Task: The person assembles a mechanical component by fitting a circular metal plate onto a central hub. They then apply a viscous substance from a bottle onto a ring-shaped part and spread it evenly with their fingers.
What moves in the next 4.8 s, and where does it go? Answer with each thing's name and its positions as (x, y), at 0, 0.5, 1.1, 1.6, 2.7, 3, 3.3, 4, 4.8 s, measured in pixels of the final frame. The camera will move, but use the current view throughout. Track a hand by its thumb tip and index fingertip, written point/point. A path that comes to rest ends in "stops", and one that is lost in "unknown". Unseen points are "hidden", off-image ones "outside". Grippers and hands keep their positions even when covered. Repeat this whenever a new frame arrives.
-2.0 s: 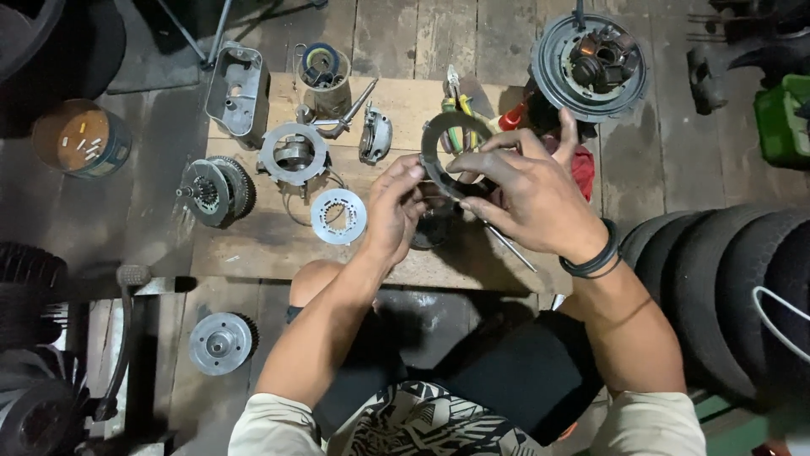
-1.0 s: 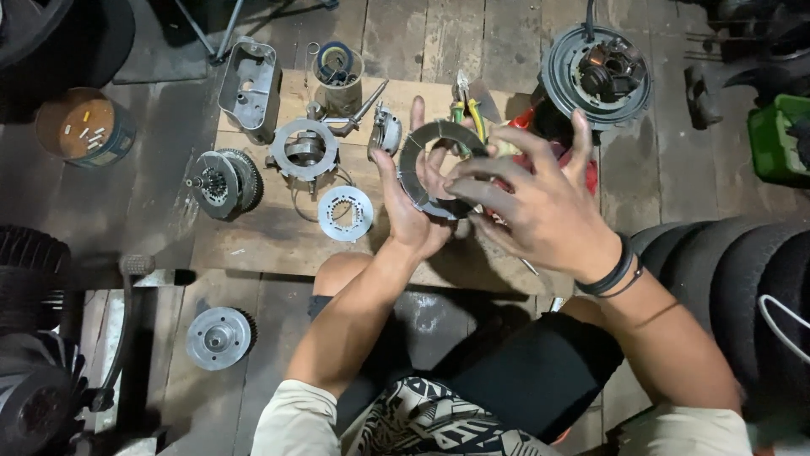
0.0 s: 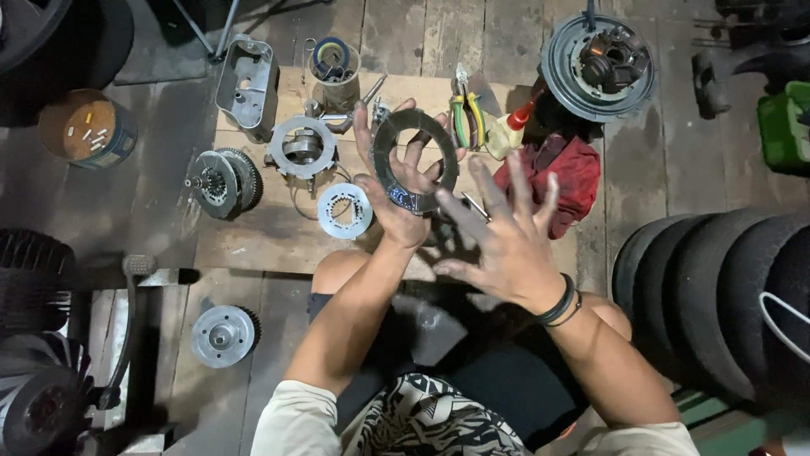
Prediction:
dark ring-shaped clutch friction plate: (415, 160) (419, 165) (426, 171) (425, 170) (440, 178) (433, 174) (429, 170) (430, 171) (441, 182)
left hand: (361, 180)/(358, 110) (356, 176)/(362, 107) (358, 162)/(388, 102) (360, 161)/(390, 103) (374, 165)/(408, 109) (365, 163)/(400, 100) (363, 159)/(394, 100) (365, 159)/(393, 101) (394, 160)/(429, 107)
right hand: (438, 277)/(442, 194) (445, 260)/(451, 176) (459, 247)/(462, 160) (459, 251)/(459, 166) (419, 280)/(402, 188) (445, 290)/(425, 207) (442, 292)/(424, 213) (446, 289)/(448, 203) (480, 249)/(494, 163)

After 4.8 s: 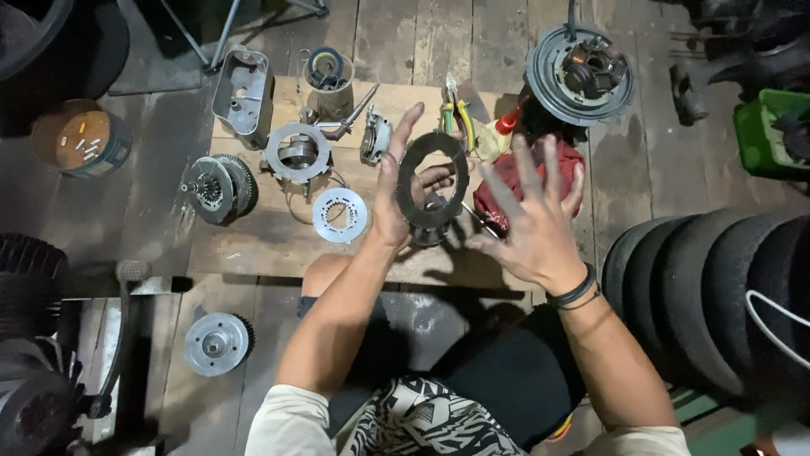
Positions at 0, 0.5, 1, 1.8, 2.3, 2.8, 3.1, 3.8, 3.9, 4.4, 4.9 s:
dark ring-shaped clutch friction plate: (433, 180) (450, 183) (447, 184) (443, 176) (443, 176) (439, 182) (449, 171) (461, 174) (460, 177) (420, 159) (417, 165)
left hand: (387, 158)/(420, 109) (406, 184)/(425, 114) (395, 175)/(423, 110) (402, 163)/(403, 109) (410, 152)/(405, 123) (410, 150)/(408, 121) (393, 166)/(401, 113) (485, 240)/(388, 132) (482, 246)/(392, 140) (422, 200)/(378, 109) (419, 196)/(380, 106)
right hand: (471, 245)/(482, 162) (425, 239)/(456, 138) (420, 269)/(421, 173) (483, 234)/(518, 184) (439, 222)/(454, 169) (456, 215)/(456, 138) (474, 174)/(479, 110) (524, 170)/(509, 121) (523, 175)/(505, 124) (529, 214)/(508, 124) (466, 251)/(456, 168)

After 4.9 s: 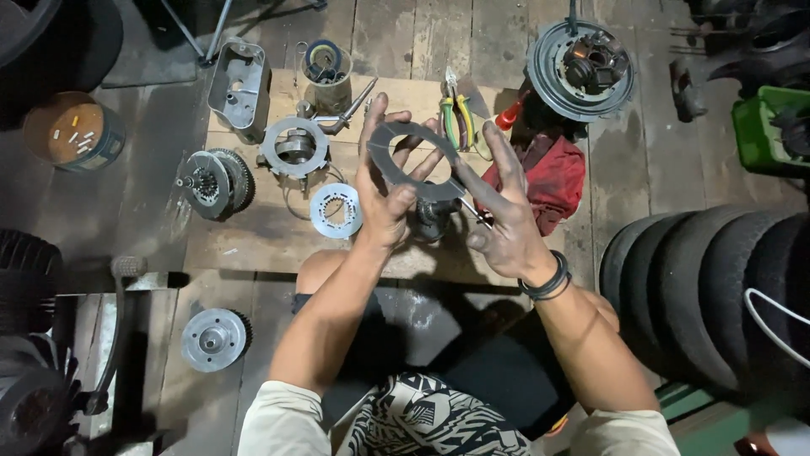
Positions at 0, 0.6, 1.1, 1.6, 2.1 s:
left hand: (419, 193)/(380, 101) (423, 206)/(378, 103) (433, 213)/(384, 106) (423, 203)/(381, 104) (393, 161)/(383, 106)
right hand: (466, 248)/(456, 164) (484, 261)/(463, 181) (475, 284)/(453, 195) (459, 279)/(452, 193) (533, 193)/(537, 158)

